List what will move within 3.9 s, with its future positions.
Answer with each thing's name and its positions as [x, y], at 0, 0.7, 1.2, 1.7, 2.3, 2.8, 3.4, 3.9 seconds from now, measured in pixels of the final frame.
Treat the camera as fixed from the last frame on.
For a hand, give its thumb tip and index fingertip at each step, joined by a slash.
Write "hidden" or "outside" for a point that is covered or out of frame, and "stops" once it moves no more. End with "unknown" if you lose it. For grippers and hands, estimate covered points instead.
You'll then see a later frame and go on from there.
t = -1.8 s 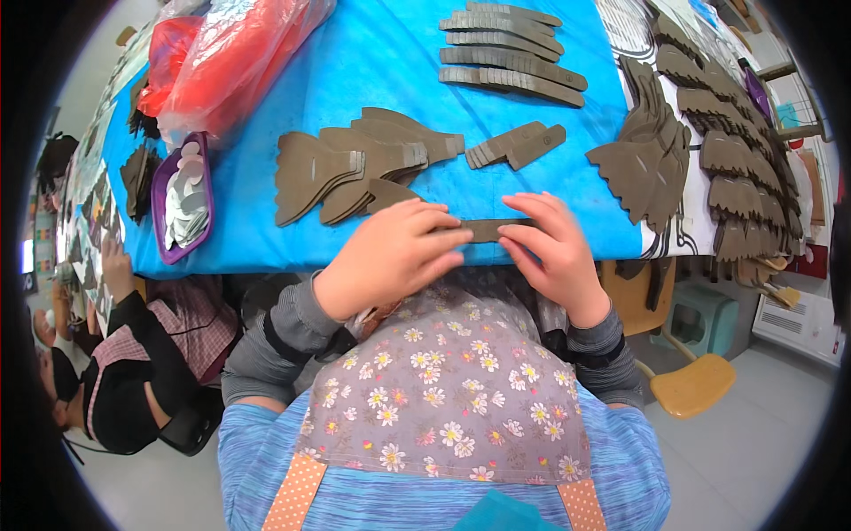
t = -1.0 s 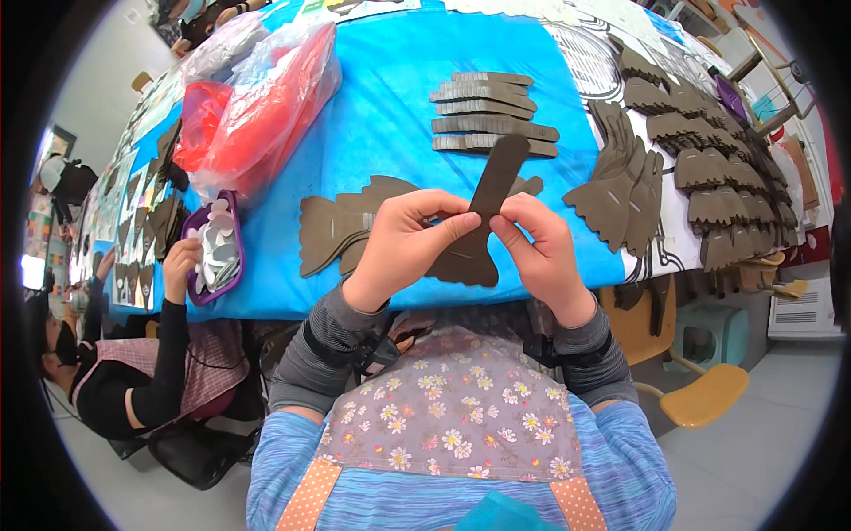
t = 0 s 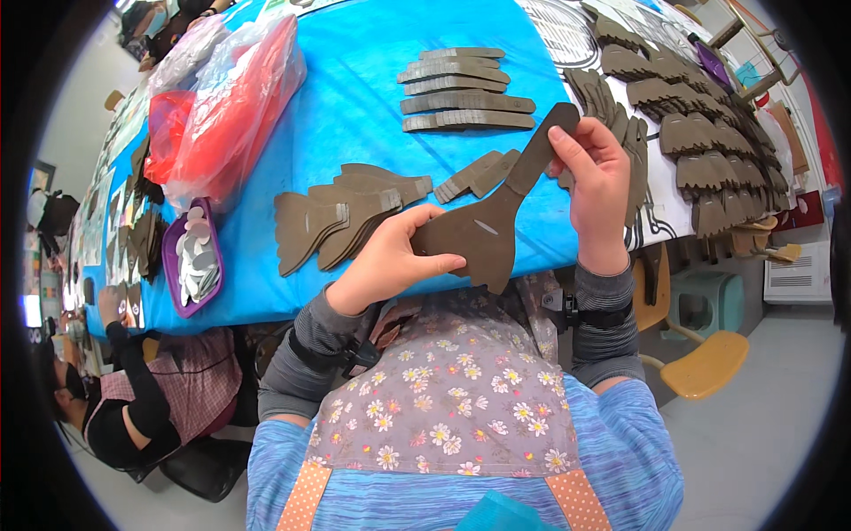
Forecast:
brown webbed-foot fabric piece with strip: [489, 223] [475, 227] [474, 229] [474, 230] [467, 250] [514, 210] [591, 183] [592, 180]
left hand: [461, 262]/[455, 232] [487, 258]/[496, 240] [481, 261]/[494, 240] [480, 264]/[494, 238] [460, 249]/[457, 227] [481, 252]/[480, 204] [355, 239]/[359, 205] [320, 238]/[313, 201]
right hand: [552, 130]/[552, 126] [511, 231]/[506, 216] [512, 226]/[512, 220] [522, 231]/[508, 219] [537, 224]/[535, 225] [571, 106]/[566, 115] [599, 126]/[607, 116] [505, 184]/[506, 176]

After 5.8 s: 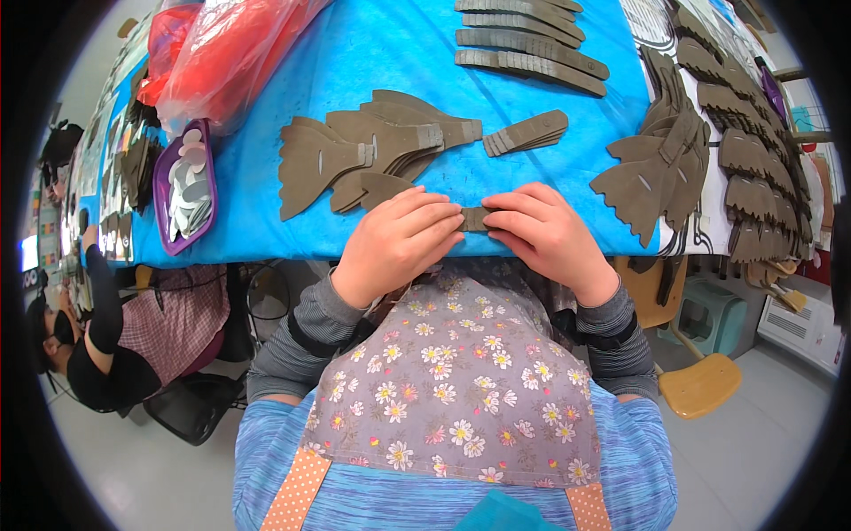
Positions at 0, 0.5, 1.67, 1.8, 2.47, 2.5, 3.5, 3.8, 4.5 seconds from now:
brown scalloped fabric piece: hidden [397, 200] [482, 213] [488, 204] [656, 198] [647, 194] stops
brown rounded fabric strip: [497, 219] [498, 217] [517, 110] [521, 109] [704, 150] [692, 145] stops
brown scalloped fabric piece: [314, 162] [314, 162] [314, 162] [314, 162] [314, 162] [314, 162] [392, 207] stops
brown rounded fabric strip: hidden hidden hidden hidden hidden hidden [552, 180] [509, 221] [501, 220]
right hand: [494, 235]/[493, 222] [493, 230]/[491, 220] [498, 179]/[514, 170] [512, 169]/[519, 165] [718, 150]/[730, 147] [698, 142]/[710, 134] [539, 193]/[545, 181] [496, 239]/[503, 223] [489, 237]/[496, 222]

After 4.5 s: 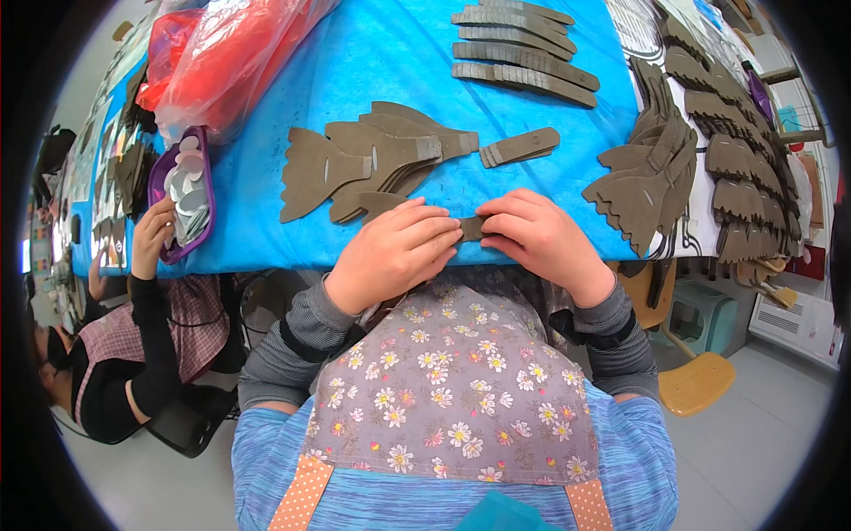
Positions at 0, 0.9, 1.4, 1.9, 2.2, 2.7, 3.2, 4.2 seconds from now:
brown scalloped fabric piece: [396, 212] [429, 259] [487, 225] [542, 244] [633, 206] stops
brown rounded fabric strip: [497, 228] [498, 199] [540, 120] [640, 150] [667, 142] [669, 151] stops
brown scalloped fabric piece: [318, 170] [318, 170] [318, 170] [318, 170] [318, 170] [325, 180] [419, 238] [403, 218]
brown rounded fabric strip: hidden hidden hidden hidden hidden [514, 151] [534, 191] [500, 228]
left hand: [447, 250]/[460, 230] [460, 232]/[453, 219] [492, 176]/[494, 167] [492, 278]/[510, 216] [374, 207]/[380, 165] [337, 192]/[336, 158] [450, 251]/[448, 224] [454, 251]/[461, 230]
right hand: [486, 245]/[493, 230] [513, 222]/[523, 217] [519, 186]/[524, 182] [642, 143]/[640, 155] [659, 131]/[671, 126] [513, 151]/[522, 140] [520, 207]/[534, 190] [494, 242]/[496, 231]

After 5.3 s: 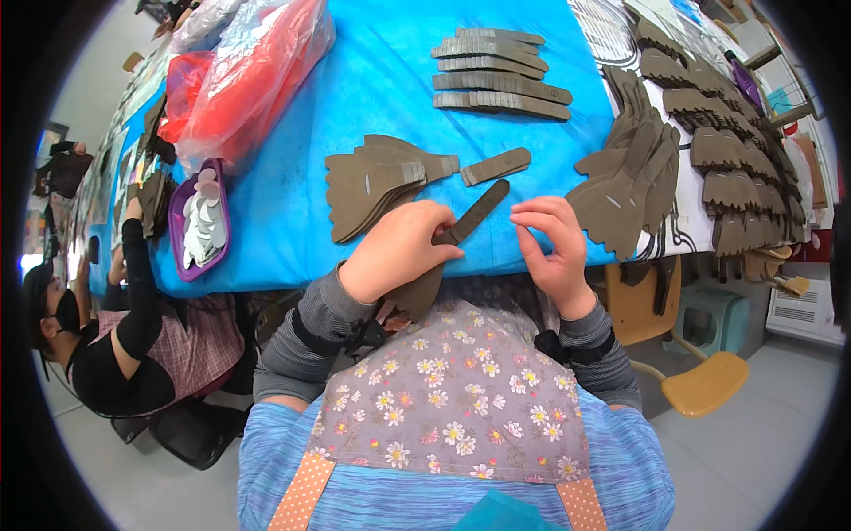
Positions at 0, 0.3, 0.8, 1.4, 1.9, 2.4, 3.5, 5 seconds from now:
brown scalloped fabric piece: [420, 281] [451, 256] [462, 235] [578, 233] [598, 212] stops
brown rounded fabric strip: [481, 210] [480, 180] [499, 166] [642, 163] [637, 153] stops
brown scalloped fabric piece: [362, 186] [362, 186] [362, 186] [362, 186] [373, 185] [363, 215] [398, 244] [432, 253]
brown rounded fabric strip: hidden hidden hidden hidden [489, 169] [506, 193] [466, 237] [451, 165]
left hand: [455, 250]/[445, 227] [463, 223]/[455, 217] [465, 202]/[466, 190] [474, 290]/[492, 225] [379, 194]/[377, 160] [376, 222]/[370, 191] [420, 256]/[433, 241] [443, 230]/[428, 222]
right hand: [515, 229]/[514, 220] [478, 226]/[489, 221] [507, 177]/[496, 178] [637, 154]/[642, 154] [489, 174]/[489, 158] [502, 193]/[503, 186] [465, 252]/[466, 241] [443, 216]/[454, 211]

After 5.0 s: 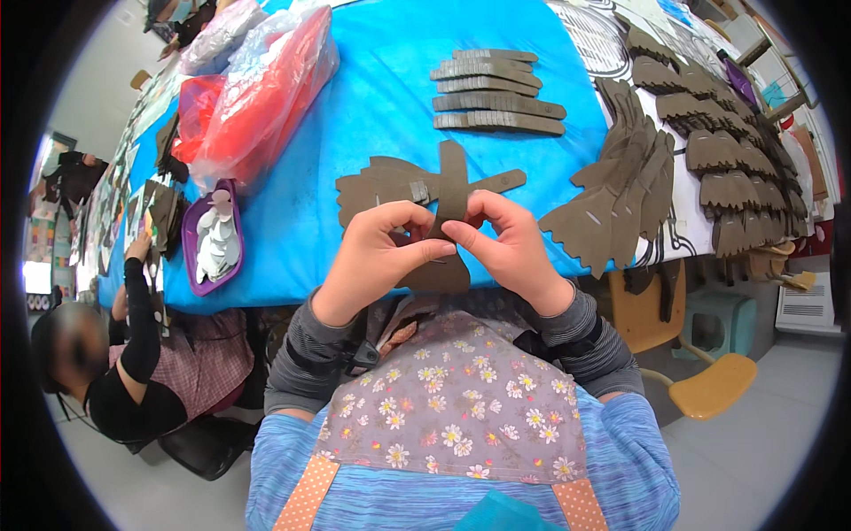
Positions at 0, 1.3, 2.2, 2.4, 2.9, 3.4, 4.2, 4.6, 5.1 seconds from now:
brown scalloped fabric piece: [436, 267] [593, 219] [593, 219] [593, 219] [593, 219] [593, 219] [593, 219] [593, 219] hidden
brown rounded fabric strip: [452, 183] hidden [640, 163] [640, 163] [640, 163] [640, 163] [640, 163] hidden hidden
brown scalloped fabric piece: [370, 196] [380, 198] [399, 257] [398, 252] [399, 252] [400, 252] [441, 251] [453, 241] [574, 236]
brown rounded fabric strip: [497, 183] [497, 183] [492, 237] [485, 259] [482, 260] [484, 256] [477, 174] [481, 156] [647, 150]
left hand: [447, 246]/[433, 238] [405, 223]/[402, 193] [445, 279]/[442, 253] [447, 280]/[446, 257] unknown
right hand: [447, 232]/[457, 227] [580, 156]/[588, 139] [485, 249]/[492, 230] [482, 273]/[481, 257] [482, 273]/[478, 261] [491, 270]/[479, 260] [481, 228]/[491, 214] [483, 199]/[481, 195] [634, 143]/[641, 146]

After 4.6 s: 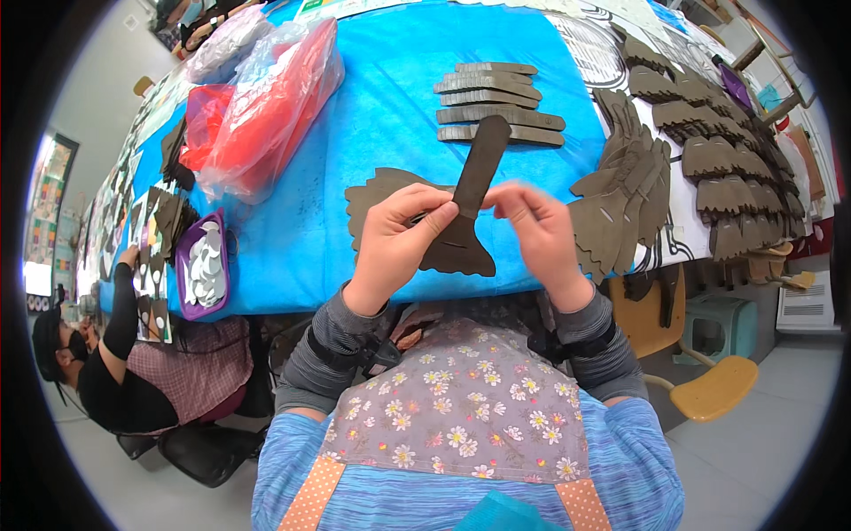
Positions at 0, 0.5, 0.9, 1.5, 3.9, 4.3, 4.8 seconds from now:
brown scalloped fabric piece: [455, 247] [576, 240] [570, 233] stops
brown rounded fabric strip: [481, 165] [641, 155] [642, 163] [642, 163] hidden hidden hidden
brown scalloped fabric piece: [372, 203] [372, 203] [390, 215] [387, 219] [398, 225] stops
bunch of brown fabric strips: [505, 134] [505, 134] [505, 134] [505, 134] [493, 148] [495, 150] [500, 154]
left hand: [453, 212]/[455, 206] [452, 285]/[461, 257] [399, 232]/[395, 200] [398, 230]/[389, 201] [465, 164]/[480, 138] [463, 166]/[469, 142] [471, 168]/[481, 145]
right hand: [483, 206]/[482, 202] [629, 148]/[635, 151] [467, 203]/[469, 199] [500, 213]/[504, 207] [509, 160]/[501, 140] [510, 161]/[503, 141] [517, 167]/[504, 146]

